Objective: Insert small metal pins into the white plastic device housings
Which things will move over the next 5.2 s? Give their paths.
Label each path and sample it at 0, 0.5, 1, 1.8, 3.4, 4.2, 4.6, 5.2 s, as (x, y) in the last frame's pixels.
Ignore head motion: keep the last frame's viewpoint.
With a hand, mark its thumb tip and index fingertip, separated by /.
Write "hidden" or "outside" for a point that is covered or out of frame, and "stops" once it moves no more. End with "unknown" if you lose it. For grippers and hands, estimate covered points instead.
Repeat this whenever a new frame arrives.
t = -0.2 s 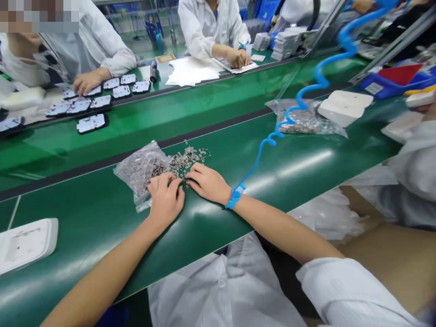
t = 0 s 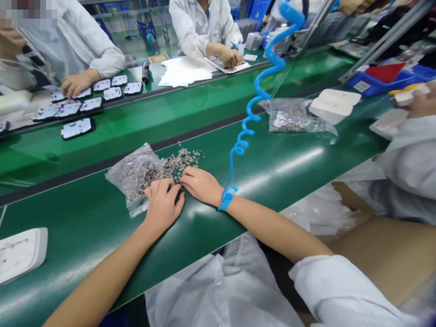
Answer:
right hand: (183, 181)/(182, 185) (202, 162)/(194, 160) (205, 159)/(202, 159) (226, 159)/(221, 158) (182, 191)/(181, 189) (184, 192)/(183, 188) (183, 191)/(182, 190) (182, 192)/(180, 189)

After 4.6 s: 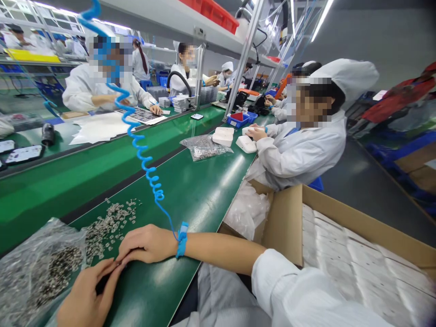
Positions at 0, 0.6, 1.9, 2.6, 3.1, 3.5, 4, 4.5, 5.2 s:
left hand: (120, 270)/(114, 260) (119, 271)/(115, 258) (120, 271)/(122, 260) (116, 280)/(127, 263) (121, 275)/(124, 264) (122, 275)/(128, 263) (123, 275)/(129, 262) (120, 271)/(125, 258) (121, 272)/(127, 260)
right hand: (119, 263)/(119, 262) (118, 266)/(116, 263) (127, 252)/(125, 256) (134, 233)/(137, 234) (134, 229)/(132, 228) (132, 232)/(131, 233) (132, 235)/(131, 237) (130, 236)/(133, 238) (137, 239)/(130, 239)

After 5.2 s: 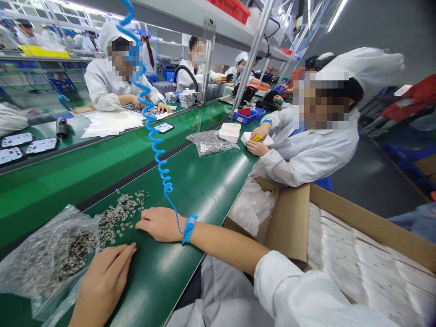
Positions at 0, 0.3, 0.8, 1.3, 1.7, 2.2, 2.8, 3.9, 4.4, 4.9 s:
white plastic device housing: (255, 140) (255, 140) (255, 140) (255, 140) (226, 174) (176, 229) (199, 237) (181, 238) stops
left hand: (131, 255)/(137, 245) (129, 256)/(135, 245) (131, 254)/(134, 246) (125, 251)/(128, 244) (124, 251)/(128, 241) (122, 250)/(127, 242) (185, 255)/(188, 244) (217, 255)/(208, 241) (216, 251)/(209, 246) (215, 250)/(210, 245)
right hand: (145, 227)/(139, 227) (147, 226)/(137, 227) (151, 220)/(138, 223) (145, 214)/(141, 218) (213, 169)/(208, 169) (189, 229)/(188, 224) (202, 215)/(196, 218) (201, 223)/(200, 226) (197, 223)/(203, 222) (203, 223)/(203, 227)

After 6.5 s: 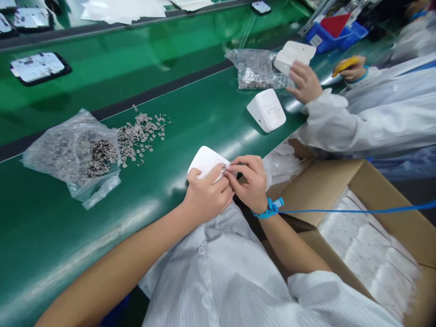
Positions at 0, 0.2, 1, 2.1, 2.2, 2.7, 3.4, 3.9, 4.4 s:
white plastic device housing: (210, 168) (210, 168) (209, 168) (209, 170) (210, 170) (196, 184) (196, 174) (204, 177) (189, 177)
left hand: (232, 187)/(226, 190) (233, 189)/(224, 193) (240, 199)/(227, 191) (232, 195)/(224, 188) (231, 195)/(224, 186) (230, 197)/(217, 190) (215, 176)/(202, 165) (211, 177)/(223, 184) (216, 181)/(222, 191)
right hand: (229, 169)/(227, 171) (229, 170)/(222, 170) (229, 171)/(221, 170) (224, 170)/(223, 157) (223, 168)/(222, 159) (143, 161)/(143, 164) (196, 166)/(197, 151) (228, 177)/(220, 172) (222, 186)/(217, 179)

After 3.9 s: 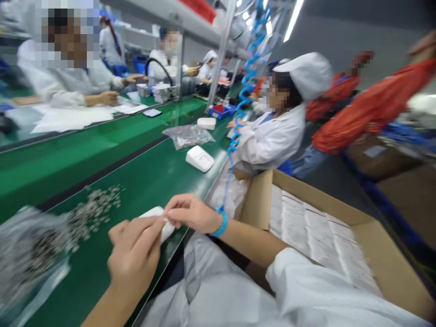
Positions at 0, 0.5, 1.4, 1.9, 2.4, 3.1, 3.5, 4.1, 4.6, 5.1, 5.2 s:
white plastic device housing: (154, 225) (145, 230) (144, 238) (146, 237) stops
left hand: (161, 224)/(168, 225) (166, 225)/(170, 231) (181, 234)/(168, 225) (176, 234)/(169, 228) (175, 232)/(171, 230) (177, 231)/(173, 233) (181, 233)/(172, 229) (180, 235)/(170, 226) (181, 240)/(174, 228) (175, 241)/(174, 229) (175, 241)/(175, 228)
right hand: (167, 218)/(167, 217) (168, 226)/(167, 224) (157, 218)/(159, 219) (159, 222)/(161, 211) (166, 221)/(157, 222) (166, 220)/(159, 221) (162, 218)/(156, 212) (155, 220)/(154, 223) (158, 224)/(150, 227) stops

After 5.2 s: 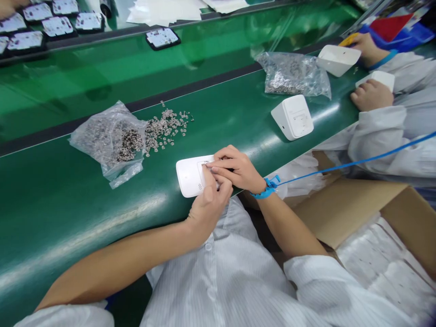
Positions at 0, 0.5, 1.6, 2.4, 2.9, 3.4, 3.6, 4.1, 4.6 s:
white plastic device housing: (199, 175) (200, 175) outside hidden hidden hidden hidden hidden hidden
white plastic device housing: (292, 117) (292, 117) (220, 158) (179, 185) stops
left hand: (221, 191)/(225, 180) (224, 192)/(221, 178) (211, 202)/(209, 186) (213, 201)/(202, 189) (215, 201)/(203, 189) (213, 203)/(205, 193) (214, 204)/(205, 192) stops
right hand: (214, 169)/(205, 169) (213, 169)/(210, 174) (234, 155)/(232, 155) (192, 155)/(193, 159) (186, 171)/(189, 174) (195, 172)/(189, 172) (198, 177)/(187, 176) stops

